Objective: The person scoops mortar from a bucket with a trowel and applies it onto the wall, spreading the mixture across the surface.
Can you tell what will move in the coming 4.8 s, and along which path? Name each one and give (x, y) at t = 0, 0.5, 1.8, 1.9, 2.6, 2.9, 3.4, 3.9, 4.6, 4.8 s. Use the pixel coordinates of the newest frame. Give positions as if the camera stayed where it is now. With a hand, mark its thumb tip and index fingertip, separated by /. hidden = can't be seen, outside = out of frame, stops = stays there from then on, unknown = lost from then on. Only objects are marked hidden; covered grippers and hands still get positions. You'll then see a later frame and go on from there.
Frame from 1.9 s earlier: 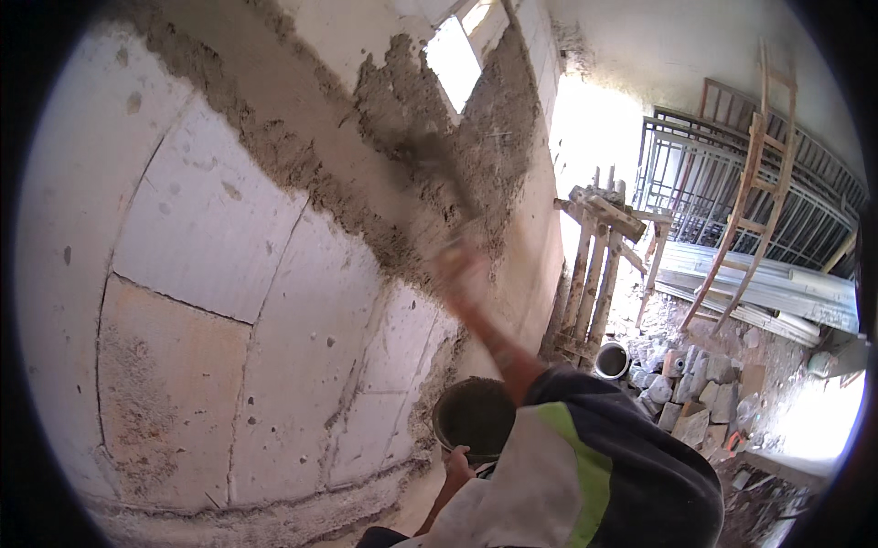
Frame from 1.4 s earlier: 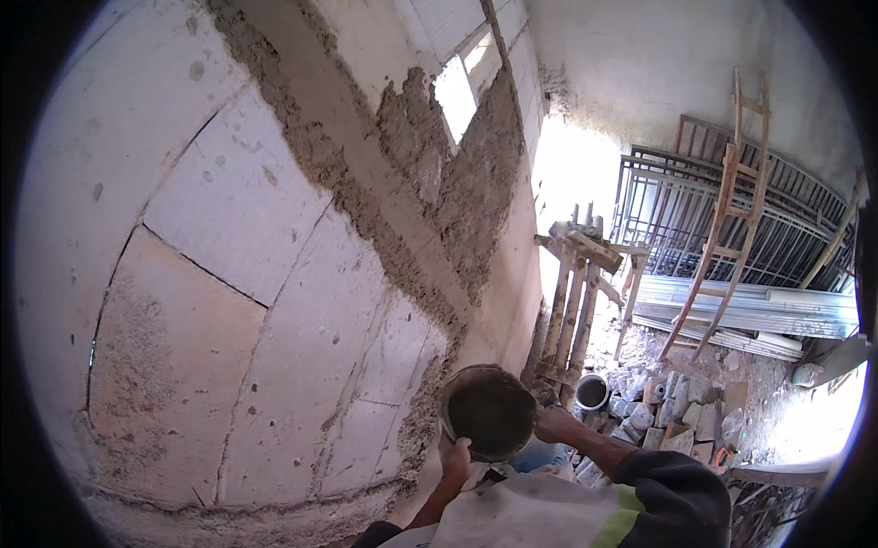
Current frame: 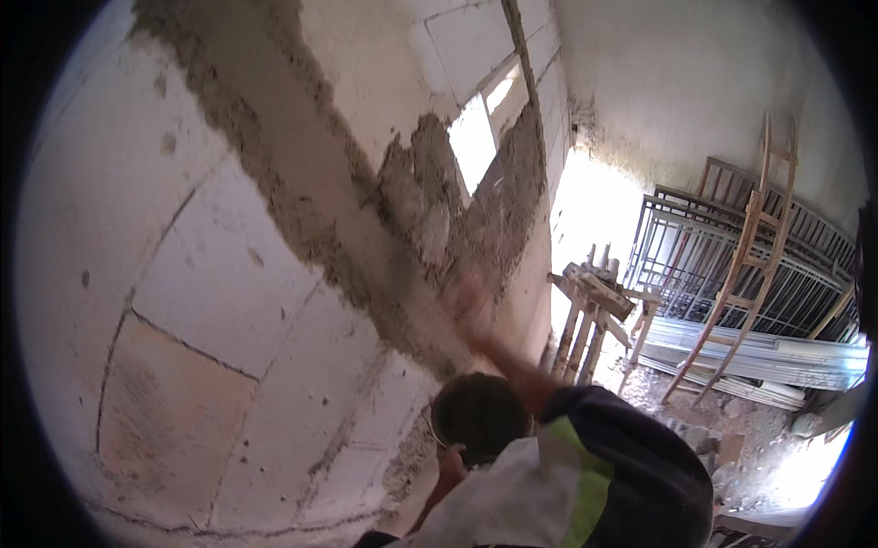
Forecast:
dark mortar bucket: (480, 416) (469, 423) (471, 461) (476, 458) (469, 432) (469, 434) (471, 445) (496, 411) (505, 408) (509, 392)
wooden-handled trowel: (432, 249) (479, 258) (498, 268) (532, 277) (457, 186) (512, 164) (533, 240) (492, 420) (487, 434) (497, 395)
left hand: (465, 449)/(452, 431) (461, 453)/(447, 442) (457, 484)/(450, 476) (456, 487)/(450, 481) (456, 463)/(443, 454) (459, 464)/(447, 453) (457, 466)/(445, 454) (473, 444)/(462, 425) (468, 447)/(462, 418) (472, 436)/(470, 413)
right hand: (452, 293)/(452, 284) (456, 291)/(456, 295) (494, 321)/(494, 312) (477, 312)/(481, 309) (435, 221)/(434, 226) (541, 217)/(518, 211) (483, 300)/(497, 289) (515, 433)/(517, 425) (502, 443)/(504, 450) (524, 403)/(513, 412)

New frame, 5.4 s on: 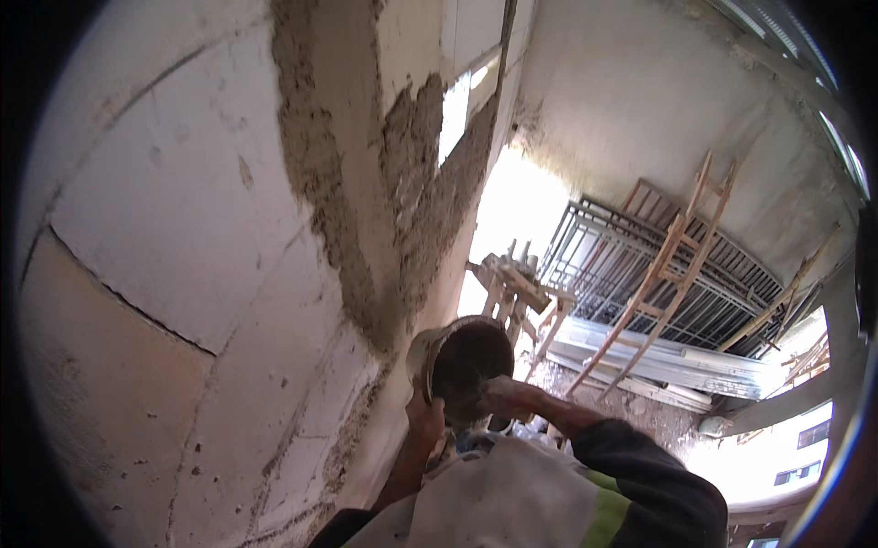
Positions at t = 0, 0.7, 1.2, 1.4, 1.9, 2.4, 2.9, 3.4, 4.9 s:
dark mortar bucket: (462, 364) (467, 340) (457, 330) (451, 338) (426, 396) (414, 428) (437, 376) (466, 346) (437, 403)
wooden-handled trowel: (464, 388) (460, 359) (467, 346) (509, 307) (776, 304) (492, 276) (469, 323) (447, 366) hidden
left hand: (439, 398)/(425, 371) (438, 378)/(425, 352) (432, 370)/(423, 353) (428, 374)/(417, 352) (409, 428)/(394, 413) (404, 455)/(392, 445) (418, 405)/(401, 390) (431, 384)/(417, 359) (418, 432)/(407, 412)
right hand: (489, 408)/(488, 406) (477, 391)/(480, 397) (486, 384)/(481, 391) (523, 355)/(515, 363) (735, 247)/(734, 257) (463, 323)/(470, 312) (464, 406)/(465, 400) (453, 401)/(444, 394) (478, 416)/(474, 403)

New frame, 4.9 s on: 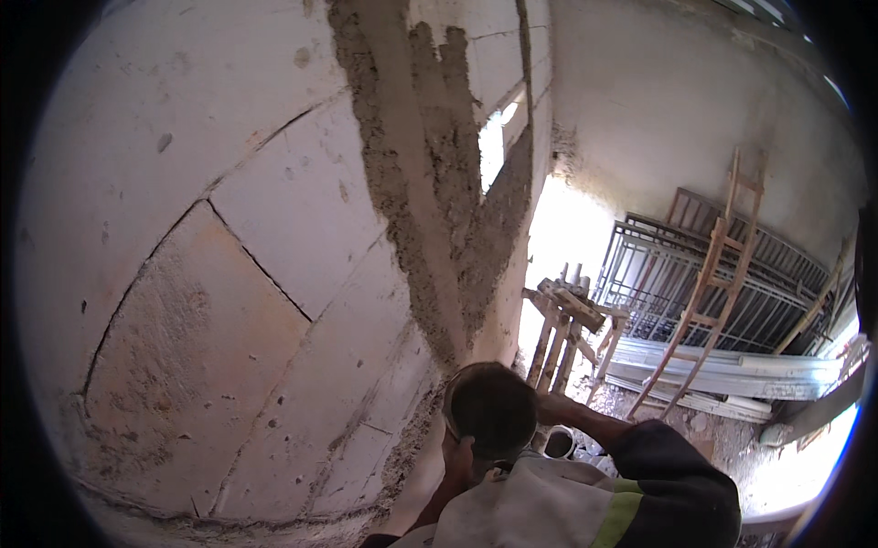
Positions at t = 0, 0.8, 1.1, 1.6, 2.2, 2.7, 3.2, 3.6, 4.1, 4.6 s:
dark mortar bucket: (490, 411) (502, 369) (508, 346) (521, 321) (495, 393) (499, 384) (518, 364) (527, 341) (531, 323) (499, 393)
wooden-handled trowel: hidden (500, 384) (521, 360) (510, 329) (717, 184) (517, 318) (511, 361) (529, 347) (521, 337) (670, 232)
left hand: (472, 438)/(462, 421) (478, 397)/(472, 373) (475, 376)/(473, 351) (489, 341)/(485, 333) (474, 410)/(468, 404) (484, 404)/(472, 394) (497, 386)/(480, 368) (499, 367)/(489, 355) (503, 340)/(497, 333) (477, 408)/(471, 402)
right hand: (527, 419)/(524, 409) (523, 399)/(524, 398) (538, 369)/(537, 364) (522, 354)/(513, 363) (659, 164)/(666, 173) (538, 355)/(544, 348) (534, 382)/(537, 377) (543, 364)/(543, 360) (541, 351)/(524, 361) (592, 231)/(597, 233)

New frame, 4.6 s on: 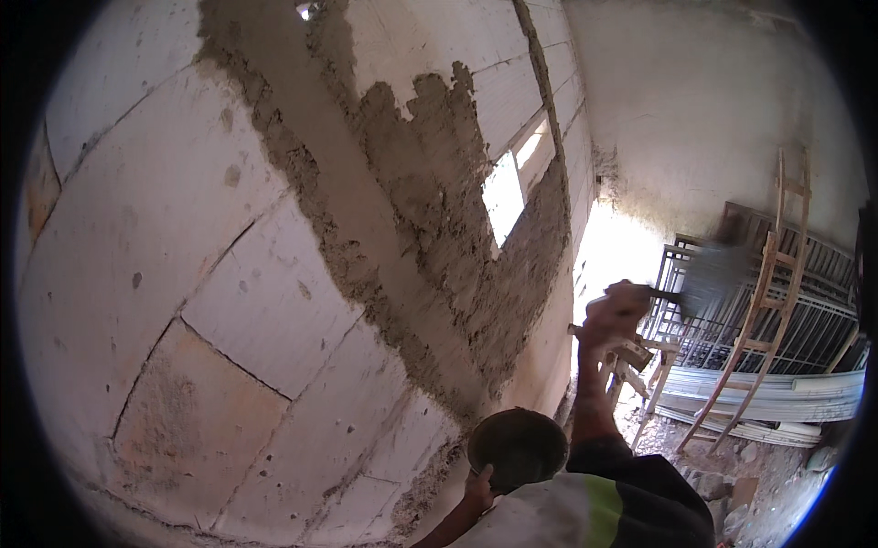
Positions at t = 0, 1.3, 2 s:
dark mortar bucket: (517, 449) (478, 461) (480, 471)
wooden-handled trowel: (700, 286) (486, 228) (748, 243)
left hand: (492, 465)/(489, 457) (467, 484)/(459, 476) (457, 491)/(449, 483)
right hand: (607, 292)/(614, 292) (466, 254)/(461, 259) (669, 269)/(676, 262)

